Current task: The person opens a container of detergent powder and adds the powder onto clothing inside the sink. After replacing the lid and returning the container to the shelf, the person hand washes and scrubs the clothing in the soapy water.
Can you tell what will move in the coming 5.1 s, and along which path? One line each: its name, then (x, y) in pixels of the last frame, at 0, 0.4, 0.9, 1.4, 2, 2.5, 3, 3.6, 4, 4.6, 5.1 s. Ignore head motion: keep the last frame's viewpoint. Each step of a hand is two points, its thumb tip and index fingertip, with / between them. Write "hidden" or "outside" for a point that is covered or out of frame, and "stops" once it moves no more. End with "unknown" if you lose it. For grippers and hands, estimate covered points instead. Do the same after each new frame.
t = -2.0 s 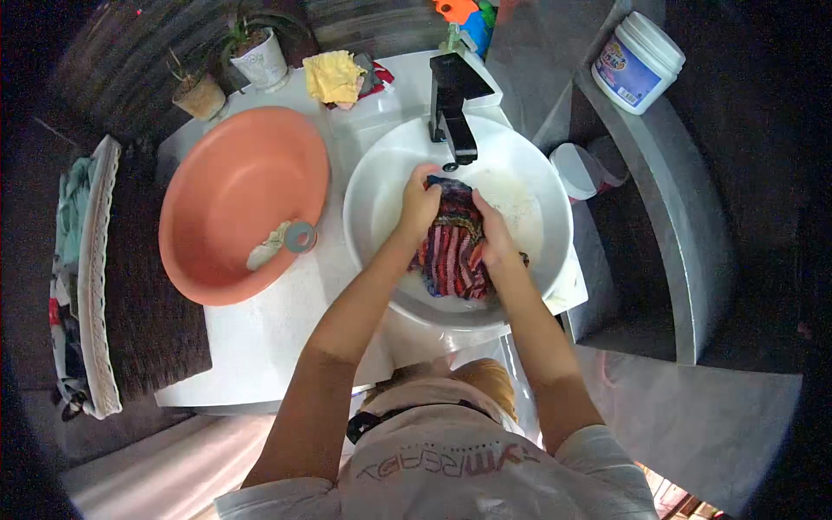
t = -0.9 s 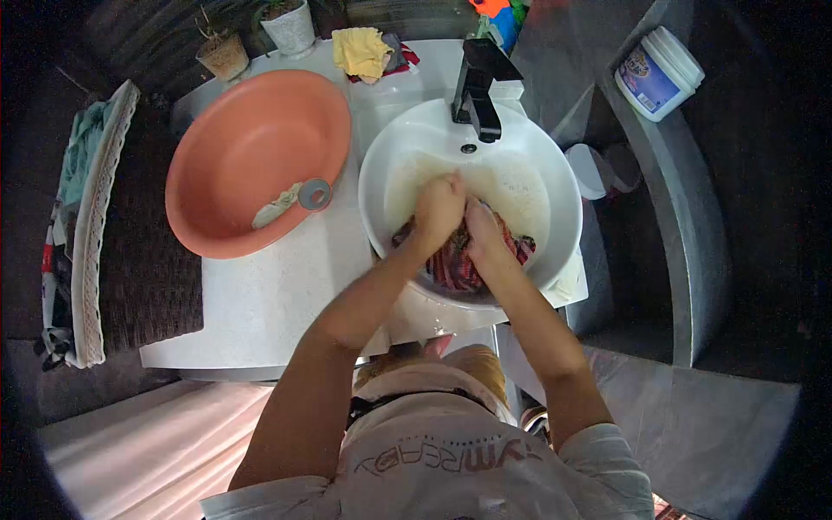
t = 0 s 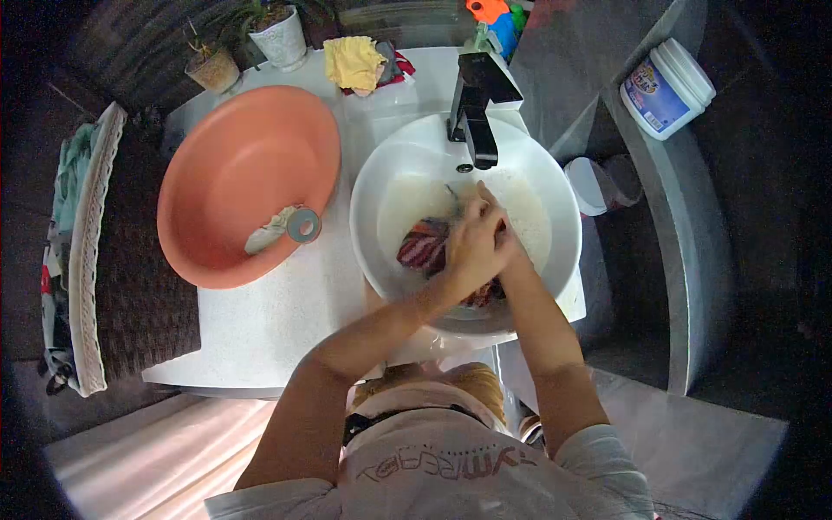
multicolored striped knit garment: (435, 250) (429, 265) (455, 293) (453, 259) (466, 248) (455, 288) (461, 273) (475, 266) (481, 265) (468, 261) (450, 254)
left hand: (500, 233)/(502, 216) (495, 218)/(481, 229) (486, 218)/(477, 231) (452, 206)/(442, 200) (462, 181)/(466, 173) (477, 206)/(467, 218) (458, 225)/(449, 227) (469, 239)/(473, 217) (458, 235)/(463, 204) (519, 267)/(503, 271) (439, 207)/(421, 200)
right hand: (491, 193)/(473, 192) (469, 209)/(451, 208) (476, 217)/(459, 215) (464, 217)/(476, 209) (488, 191)/(473, 193) (472, 211)/(457, 215) (513, 204)/(497, 228) (503, 247)/(502, 240) (528, 236)/(505, 224) (506, 248)/(487, 248) (462, 220)/(477, 192)

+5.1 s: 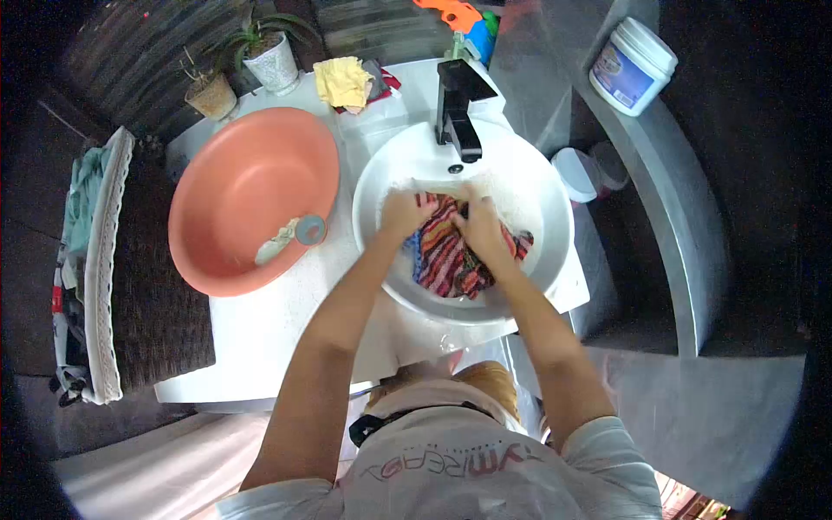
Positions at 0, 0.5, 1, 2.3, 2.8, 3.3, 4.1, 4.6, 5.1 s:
multicolored striped knit garment: (450, 250) (470, 262) (468, 283) (520, 248) (475, 235) (508, 226) (504, 247) (483, 222) (487, 225)
left hand: (435, 206)/(417, 202) (472, 206)/(474, 184) (468, 198)/(462, 202) (478, 249)/(474, 240) (454, 189)/(453, 184) (448, 232)/(446, 227) (501, 224)/(506, 214) (446, 181)/(457, 175) (471, 192)/(466, 175)
right hand: (458, 216)/(469, 188) (471, 183)/(460, 186) (467, 201)/(454, 198) (580, 206)/(572, 218) (475, 248)/(510, 203) (549, 198)/(539, 187) (525, 218)/(519, 201) (487, 242)/(468, 260) (506, 204)/(475, 203)

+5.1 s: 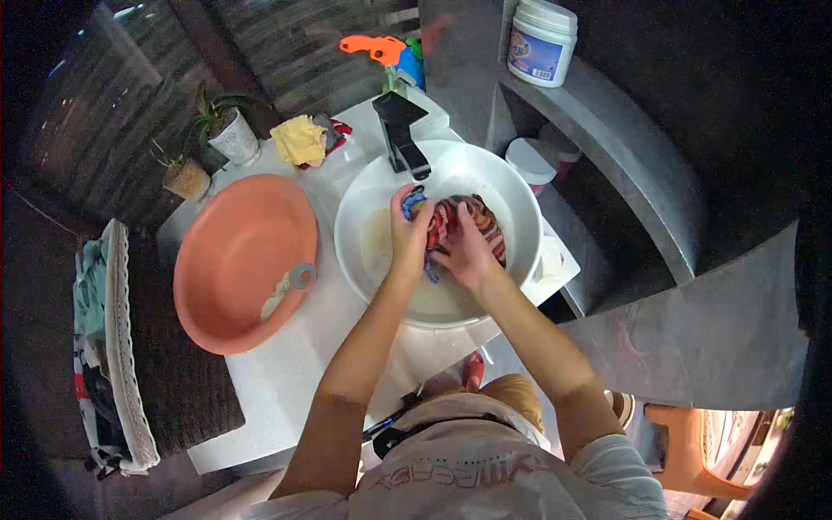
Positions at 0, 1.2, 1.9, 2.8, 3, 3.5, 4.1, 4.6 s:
multicolored striped knit garment: (452, 227) (442, 247) (423, 252) (422, 261) (410, 256) (390, 258) (425, 293) (420, 272)
left hand: (428, 202)/(421, 190) (409, 278)/(403, 266) (475, 252)/(480, 248) (426, 259)/(417, 253) (395, 222)/(395, 217) (386, 207)/(395, 195) (438, 218)/(435, 236) (408, 206)/(412, 220)
right hand: (463, 203)/(438, 212) (477, 221)/(463, 242) (466, 241)/(452, 241) (453, 214)/(441, 232) (441, 222)/(445, 218) (414, 224)/(411, 229) (439, 234)/(420, 234) (422, 219)/(410, 232)

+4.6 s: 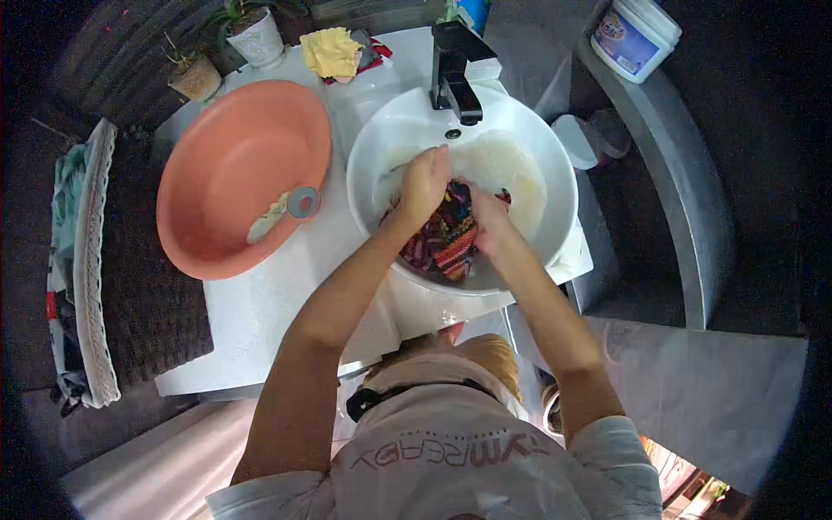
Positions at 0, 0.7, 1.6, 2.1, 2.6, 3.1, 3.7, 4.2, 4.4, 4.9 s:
multicolored striped knit garment: (446, 234) (457, 213) (471, 218) (471, 218) (464, 229) stops
left hand: (443, 151)/(443, 167) (456, 230)/(454, 178) (457, 233)/(455, 187) (454, 261)/(463, 212) (459, 160)/(456, 165) (478, 112)/(483, 130) (472, 124)/(472, 125) (487, 164)/(485, 161) (485, 152)/(484, 149) (478, 147)/(483, 136)
right hand: (459, 171)/(441, 181) (470, 224)/(480, 180) (507, 230)/(495, 203) (499, 257)/(491, 220) (495, 72)/(485, 78) (501, 121)/(473, 130) (452, 132)/(439, 139) (417, 132)/(410, 146) (433, 144)/(420, 149) (462, 131)/(455, 137)

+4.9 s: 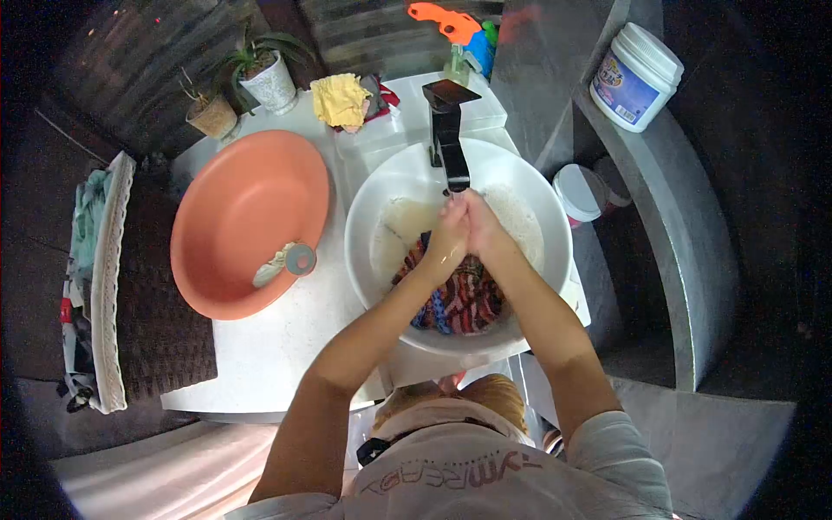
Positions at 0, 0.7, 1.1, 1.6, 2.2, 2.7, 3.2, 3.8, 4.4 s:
left hand: (470, 210)/(476, 197) (456, 200)/(461, 201) (463, 189)/(468, 203) (430, 210)/(444, 217) (446, 231)/(448, 217) (447, 257)/(455, 252) (428, 320)/(432, 285) (441, 311)/(453, 279) (327, 278)/(338, 271)
right hand: (457, 190)/(450, 197) (474, 192)/(461, 196) (490, 138)/(505, 119) (486, 183)/(492, 152) (469, 246)/(463, 211) (490, 245)/(463, 247) (460, 317)/(453, 286) (457, 346)/(444, 322) (450, 288)/(441, 261)

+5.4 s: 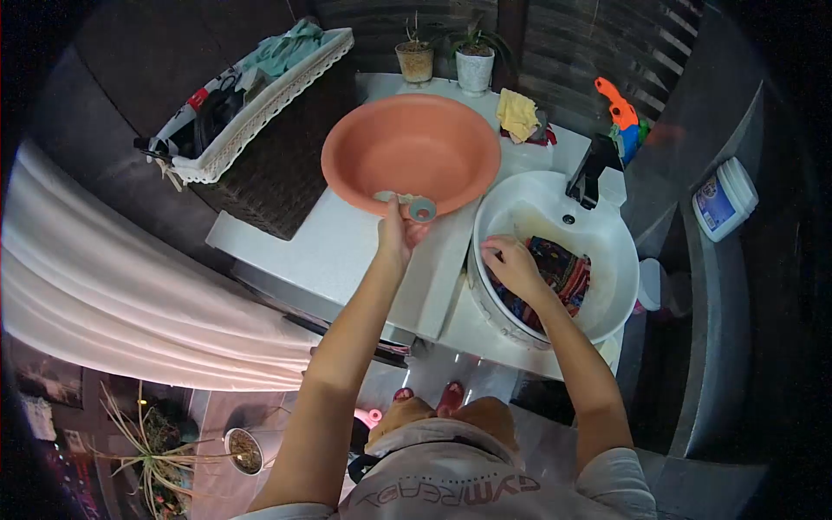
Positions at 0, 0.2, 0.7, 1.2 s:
orange plastic basin: (411, 155) (409, 157) (412, 173) (355, 247)
left hand: (398, 198)/(415, 198) (391, 206)/(408, 205) (377, 235)/(387, 235) (285, 332)/(291, 327)
right hand: (486, 252)/(487, 246) (485, 256)/(485, 252) (491, 252)/(491, 246) (454, 248)/(457, 235)

